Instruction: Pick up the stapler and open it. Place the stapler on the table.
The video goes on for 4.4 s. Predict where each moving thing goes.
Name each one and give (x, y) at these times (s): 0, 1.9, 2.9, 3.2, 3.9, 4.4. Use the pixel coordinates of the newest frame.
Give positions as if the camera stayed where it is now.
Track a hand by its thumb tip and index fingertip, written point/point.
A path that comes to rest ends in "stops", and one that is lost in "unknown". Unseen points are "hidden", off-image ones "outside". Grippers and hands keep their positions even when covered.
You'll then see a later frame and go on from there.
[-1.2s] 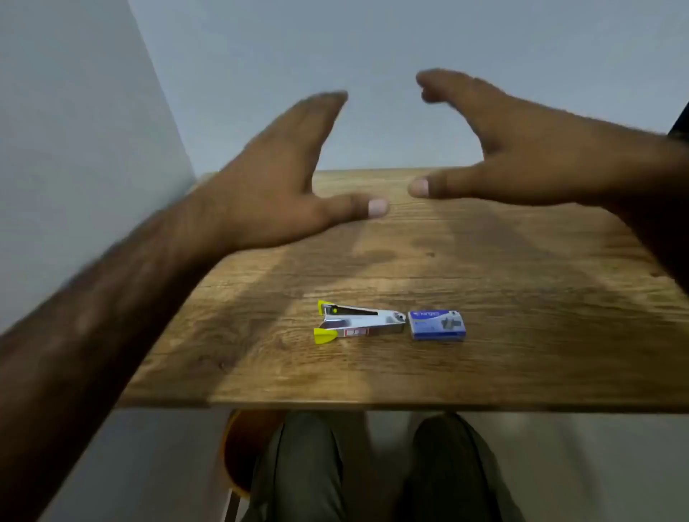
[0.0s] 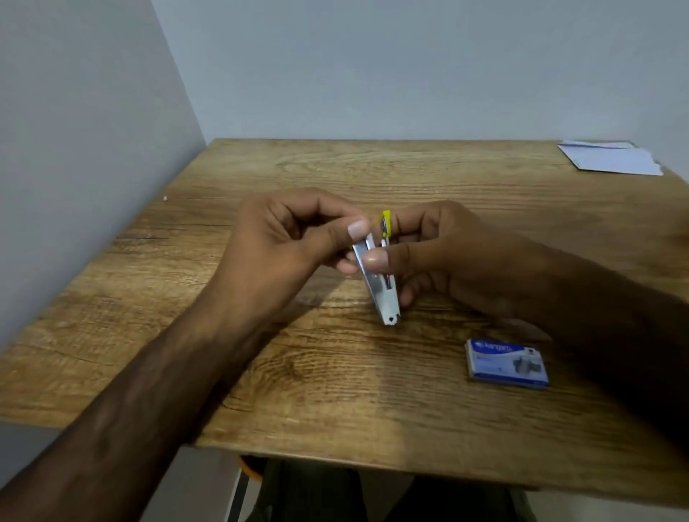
silver stapler with yellow tips: (380, 274) (358, 321) (387, 311) (422, 308) (384, 296) (382, 291)
left hand: (361, 228)/(365, 227) (297, 338)/(314, 315) (409, 313)/(415, 295) (408, 302)/(396, 301) (381, 284)/(373, 290) (382, 307)/(372, 293)
right hand: (368, 262)/(349, 250) (415, 325)/(406, 304) (432, 328)/(412, 304) (428, 323)/(419, 303) (417, 302)/(418, 282) (425, 292)/(419, 278)

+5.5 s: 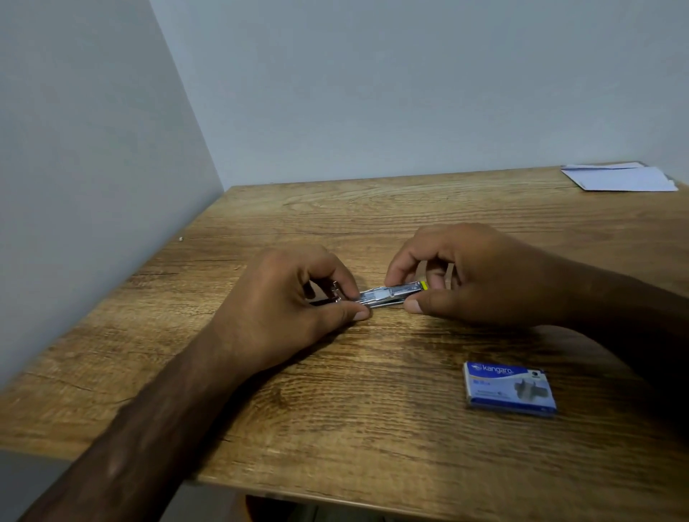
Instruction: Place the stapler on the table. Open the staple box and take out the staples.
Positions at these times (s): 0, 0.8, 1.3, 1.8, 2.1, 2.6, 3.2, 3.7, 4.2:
silver stapler with yellow tips: (364, 298) (359, 273) (390, 245) (359, 253) (371, 259) (386, 286) (397, 308) (355, 334) (355, 334)
blue staple box: (509, 389) (509, 389) (509, 389) (509, 389) (509, 389) (509, 389) (509, 389) (509, 389) (484, 378)
small grey strip of staples: (380, 294) (388, 262) (409, 255) hidden hidden hidden outside hidden hidden
left hand: (369, 313)/(356, 297) (364, 278)/(356, 273) (368, 249)/(361, 259) (356, 258)/(351, 251) (370, 269)/(361, 261) (380, 297)/(377, 288) (387, 316)/(385, 312) (416, 347)/(411, 320) (490, 413)/(488, 371)
right hand: (408, 306)/(389, 286) (409, 278)/(391, 250) (405, 285)/(367, 261) (415, 278)/(386, 271) (424, 318)/(414, 313) (459, 317)/(450, 304) outside (571, 405)/(556, 344) (494, 400)/(493, 360)

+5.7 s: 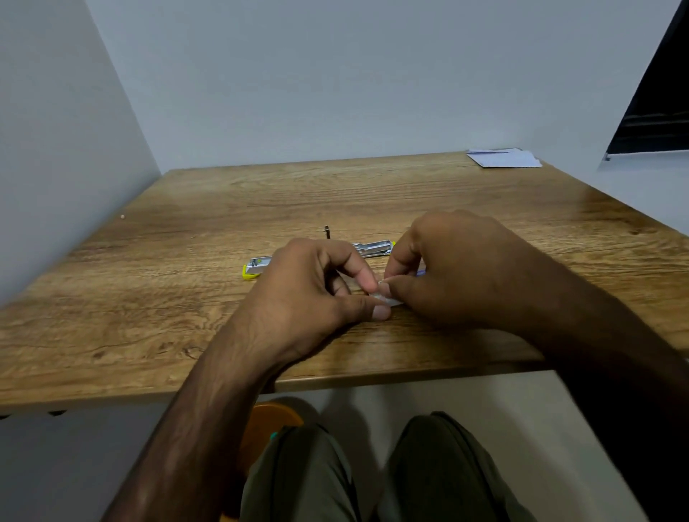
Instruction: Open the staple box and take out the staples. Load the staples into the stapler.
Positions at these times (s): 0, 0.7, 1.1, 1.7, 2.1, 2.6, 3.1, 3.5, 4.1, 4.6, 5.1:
silver stapler with yellow tips: (318, 258) (318, 258) (318, 258) (318, 258) (318, 258) (318, 258) (318, 258) (318, 258) (318, 258) (345, 248) (343, 248)
blue staple box: (407, 288) (430, 289) (428, 289) (417, 291) stops
short shiny strip of staples: hidden (430, 244) (427, 249) (410, 246) (349, 209) (349, 210) (345, 206) (345, 213) (355, 242) (358, 243) (358, 249)
left hand: (389, 313)/(373, 291) (388, 305)/(388, 270) (396, 303)/(393, 290) (392, 304)/(389, 267) (356, 219)/(340, 201) (348, 220)/(341, 210) (352, 207)/(344, 207) (339, 217)/(343, 215) (347, 248)/(337, 227) (339, 256)/(337, 249) (340, 258)/(336, 252)
right hand: (384, 279)/(387, 287) (440, 228)/(432, 240) (435, 232)/(426, 246) (417, 230)/(410, 245) (347, 198)/(348, 210) (351, 200)/(343, 209) (347, 195)/(344, 199) (350, 210)/(344, 206) (357, 244)/(350, 234) (364, 246)/(356, 235) (362, 255)/(354, 245)

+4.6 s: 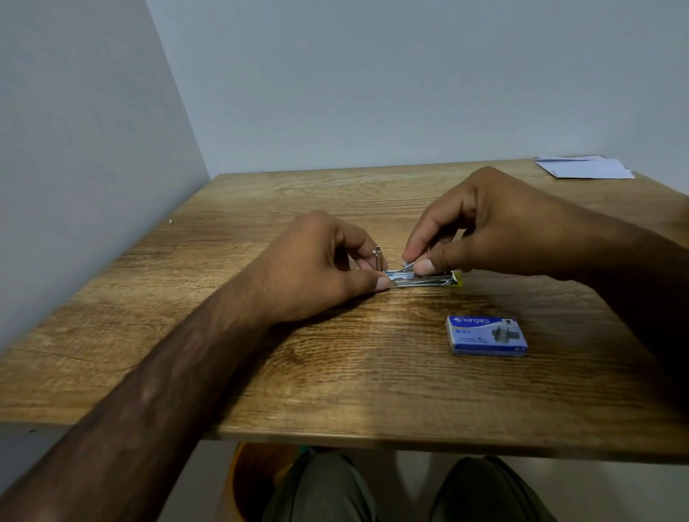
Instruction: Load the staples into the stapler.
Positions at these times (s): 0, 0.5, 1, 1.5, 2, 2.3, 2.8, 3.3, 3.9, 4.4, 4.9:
left hand: (386, 278)/(383, 270) (387, 280)/(383, 273) (387, 279)/(384, 272) (390, 280)/(384, 273) (390, 279)/(382, 276) (392, 267)/(385, 261) (400, 257)/(401, 249) (400, 253)/(399, 245) (400, 258)/(395, 247) (393, 258)/(389, 245) (408, 272)/(401, 266)
right hand: (416, 270)/(408, 257) (413, 279)/(405, 268) (415, 283)/(404, 274) (446, 280)/(421, 268) (473, 253)/(454, 260) (447, 283)/(438, 270) (436, 279)/(431, 271) (434, 279)/(430, 268) (432, 280)/(430, 270) (430, 277)/(427, 267) (428, 283)/(428, 271)

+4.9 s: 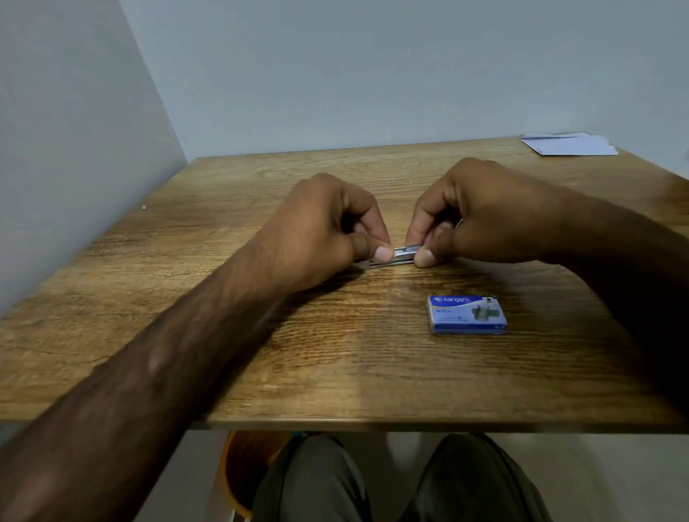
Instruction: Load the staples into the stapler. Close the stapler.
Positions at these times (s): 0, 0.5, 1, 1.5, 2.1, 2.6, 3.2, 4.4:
silver stapler with yellow tips: (385, 260) (370, 254) (353, 247) (367, 234) (385, 219) (382, 229) (375, 213) (367, 223)
left hand: (390, 255)/(382, 248) (362, 263)/(362, 243) (330, 236)/(322, 227) (367, 226)/(357, 216) (378, 216)/(368, 211) (378, 223)/(379, 212) (375, 203)/(376, 195) (380, 206)/(365, 173)
right hand: (410, 265)/(409, 253) (412, 261)/(411, 249) (416, 240)/(417, 234) (390, 203)/(383, 192) (394, 182)/(391, 167) (387, 192)/(380, 175) (387, 182)/(378, 147) (387, 226)/(365, 182)

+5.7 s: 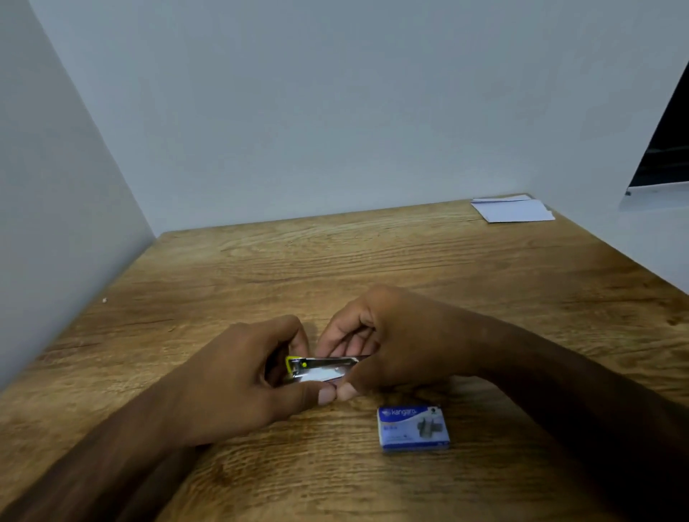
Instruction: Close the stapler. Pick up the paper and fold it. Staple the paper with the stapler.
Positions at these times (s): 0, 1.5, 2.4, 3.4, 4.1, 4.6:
silver stapler with yellow tips: (326, 369) hidden (332, 386) (380, 321) (402, 300) (409, 310)
white folded paper: (512, 209) (476, 219) (356, 285) (347, 275) (353, 273) (357, 258)
left hand: (336, 394)/(307, 365) (459, 234)/(452, 241) (346, 319)/(347, 303) (339, 303)/(342, 301) (338, 289)/(333, 297) (338, 283)/(341, 294)
right hand: (340, 392)/(318, 356) (483, 233)/(474, 231) (370, 306)/(358, 293) (339, 294)/(350, 324) (369, 250)/(373, 305) (357, 255)/(365, 298)

